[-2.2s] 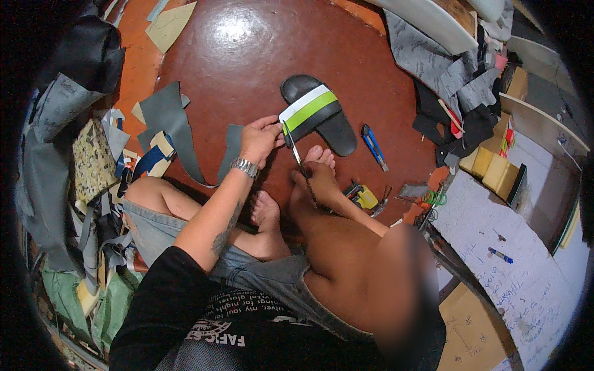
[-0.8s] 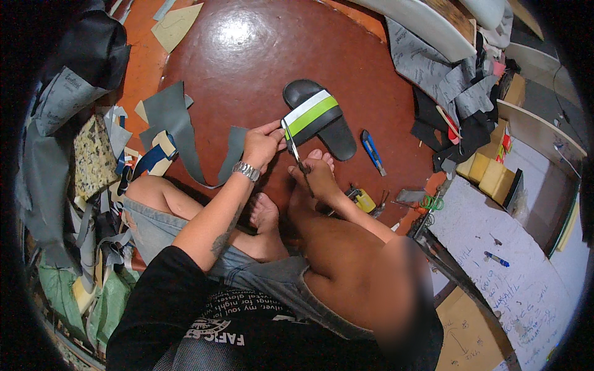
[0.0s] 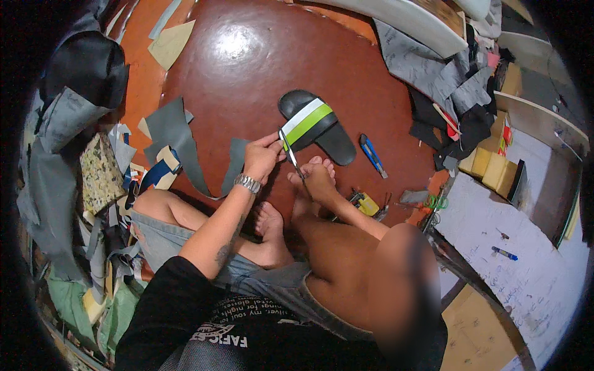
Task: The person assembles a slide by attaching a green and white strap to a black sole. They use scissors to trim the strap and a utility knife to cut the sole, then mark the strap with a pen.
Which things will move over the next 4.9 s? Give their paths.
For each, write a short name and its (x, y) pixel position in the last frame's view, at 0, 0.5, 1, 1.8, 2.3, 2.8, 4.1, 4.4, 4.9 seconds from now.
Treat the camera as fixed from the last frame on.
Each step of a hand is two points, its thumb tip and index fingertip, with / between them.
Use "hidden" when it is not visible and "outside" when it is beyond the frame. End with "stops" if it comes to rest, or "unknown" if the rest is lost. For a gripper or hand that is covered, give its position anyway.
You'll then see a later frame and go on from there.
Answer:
black slide sandal with green and white strap: (314, 125) (313, 125) (311, 98) (321, 124) (323, 130) (317, 132) (318, 124) stops
large metal scissors: (294, 163) (404, 132) (407, 138) stops
small green and white strap offcut: (283, 141) (256, 141) (231, 141) stops
left hand: (282, 141)/(284, 135) (230, 136)/(225, 128) (307, 132)/(296, 116) (294, 126)/(305, 106) (295, 133)/(305, 114) (298, 135)/(302, 122) (289, 135)/(315, 121) (290, 133)/(311, 119) (295, 135)/(320, 119)
right hand: (291, 178)/(303, 182) (367, 154)/(389, 138) (297, 149)/(325, 122) (349, 161)/(344, 147) (343, 155)/(341, 148) (335, 133)/(335, 128) (332, 125)/(331, 127) (331, 120)/(332, 123) (336, 121)/(345, 123)

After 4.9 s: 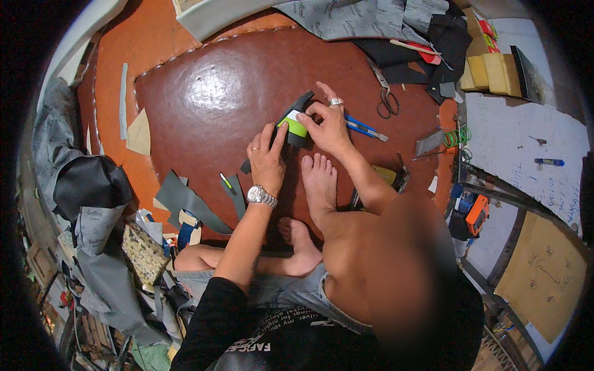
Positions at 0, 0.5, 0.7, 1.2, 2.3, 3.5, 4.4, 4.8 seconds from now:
black slide sandal with green and white strap: (289, 126) (291, 127) (292, 127) (286, 126) (291, 129) (292, 125) (262, 132) (266, 139)
left hand: (274, 150)/(283, 125) (277, 148)/(283, 121) (278, 147)/(284, 121) (270, 156)/(280, 130) (279, 150)/(286, 124) (274, 140)/(288, 107) (269, 144)/(235, 114) (271, 146)/(238, 125)
right hand: (301, 116)/(311, 113) (298, 117)/(307, 115) (297, 116)/(307, 114) (296, 111)/(309, 113) (302, 112)/(313, 116) (296, 112)/(303, 112) (285, 164)/(285, 139) (289, 165)/(290, 134)

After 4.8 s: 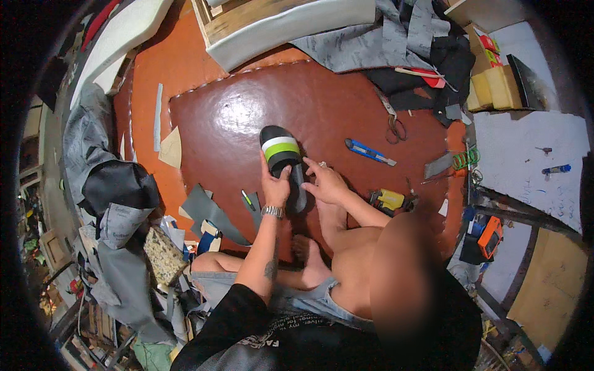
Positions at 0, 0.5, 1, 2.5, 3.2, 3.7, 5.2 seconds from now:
black slide sandal with green and white strap: (284, 162) (302, 154) (307, 155) stops
left hand: (289, 169)/(260, 149) (303, 171)/(283, 144) (291, 153)/(289, 141) (293, 173)/(294, 158) (283, 174)/(294, 161) (289, 171)/(300, 159) (292, 184)/(304, 171)
right hand: (304, 186)/(306, 159) (302, 173)/(303, 174) (306, 157)/(306, 158) (310, 160)/(316, 157) (316, 159)/(319, 156) (316, 162)/(320, 159) (317, 167)/(323, 159)

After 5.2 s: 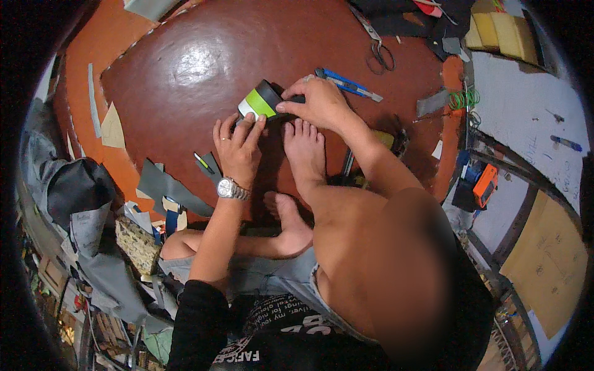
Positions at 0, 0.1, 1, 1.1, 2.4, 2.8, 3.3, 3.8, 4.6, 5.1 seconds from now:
black slide sandal with green and white strap: (265, 102) (266, 104) (270, 107) (270, 107) (273, 123) (271, 135) (266, 141) (264, 127) (277, 110) (300, 121)
left hand: (252, 135)/(264, 117) (254, 136)/(266, 119) (260, 133)/(268, 118) (256, 131)/(261, 118) (251, 119)/(227, 100) (243, 128)/(224, 113) (235, 145)/(236, 146) (267, 147)/(233, 119) (264, 137)/(254, 93) (282, 148)/(294, 108)
right hand: (281, 110)/(288, 98) (281, 111)/(287, 100) (286, 112)/(295, 102) (285, 114)/(294, 107) (277, 126)/(278, 129) (303, 119)/(306, 115) (287, 148)/(292, 126) (283, 142)/(285, 119) (300, 101)/(303, 93) (307, 103)/(318, 99)

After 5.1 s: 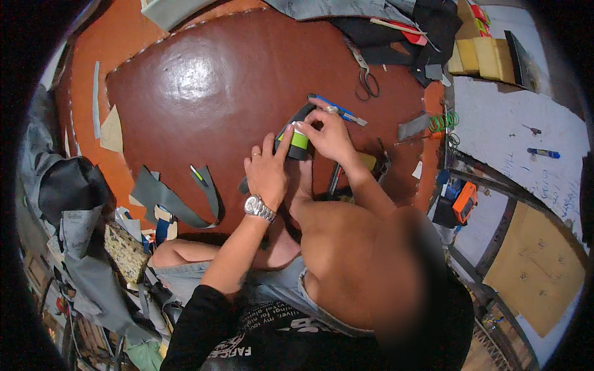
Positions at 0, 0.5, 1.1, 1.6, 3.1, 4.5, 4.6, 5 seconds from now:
black slide sandal with green and white strap: (291, 141) (288, 140) (279, 139) (267, 139) (276, 139) (259, 117) stops
left hand: (274, 166)/(288, 129) (274, 164)/(277, 142) (255, 150)/(273, 135) (262, 151)/(263, 150) (271, 134)/(282, 142) (272, 155)/(257, 137) (258, 157)/(251, 137) (260, 153)/(263, 128)
right hand: (299, 125)/(309, 122) (297, 125)/(308, 123) (294, 128)/(300, 114) (284, 132)/(277, 120) (293, 136)/(294, 124) (261, 136)/(270, 135) (256, 138)/(267, 136) (258, 142)/(263, 133)

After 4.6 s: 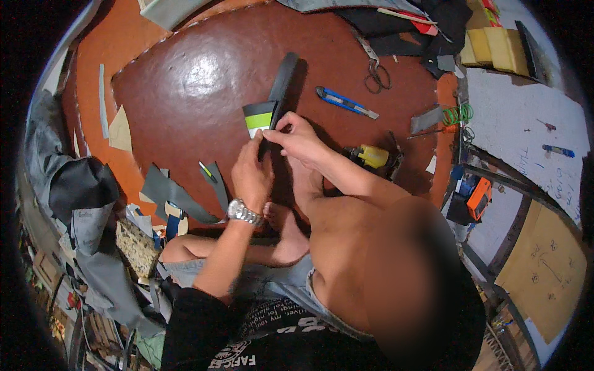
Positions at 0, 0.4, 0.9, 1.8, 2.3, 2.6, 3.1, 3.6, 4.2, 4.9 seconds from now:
black slide sandal with green and white strap: (268, 111) (271, 111) (279, 113) (277, 113) (277, 113) (274, 111) (271, 111) (280, 120) (284, 120) (279, 118)
left hand: (266, 153)/(259, 132) (268, 148)/(270, 123) (278, 154)/(281, 125) (280, 151)/(278, 126) (280, 151)/(280, 123) (281, 143)/(279, 115) (276, 140)/(278, 112) (274, 149)/(287, 126) (274, 150)/(291, 122) (270, 151)/(290, 126)
right hand: (264, 133)/(276, 131) (266, 137)/(272, 127) (301, 119)/(301, 107) (289, 131)/(289, 126) (294, 119)/(293, 114) (290, 115)/(290, 109) (309, 101)/(298, 83) (310, 135)/(313, 116) (300, 132)/(300, 119) (302, 130)/(303, 116)

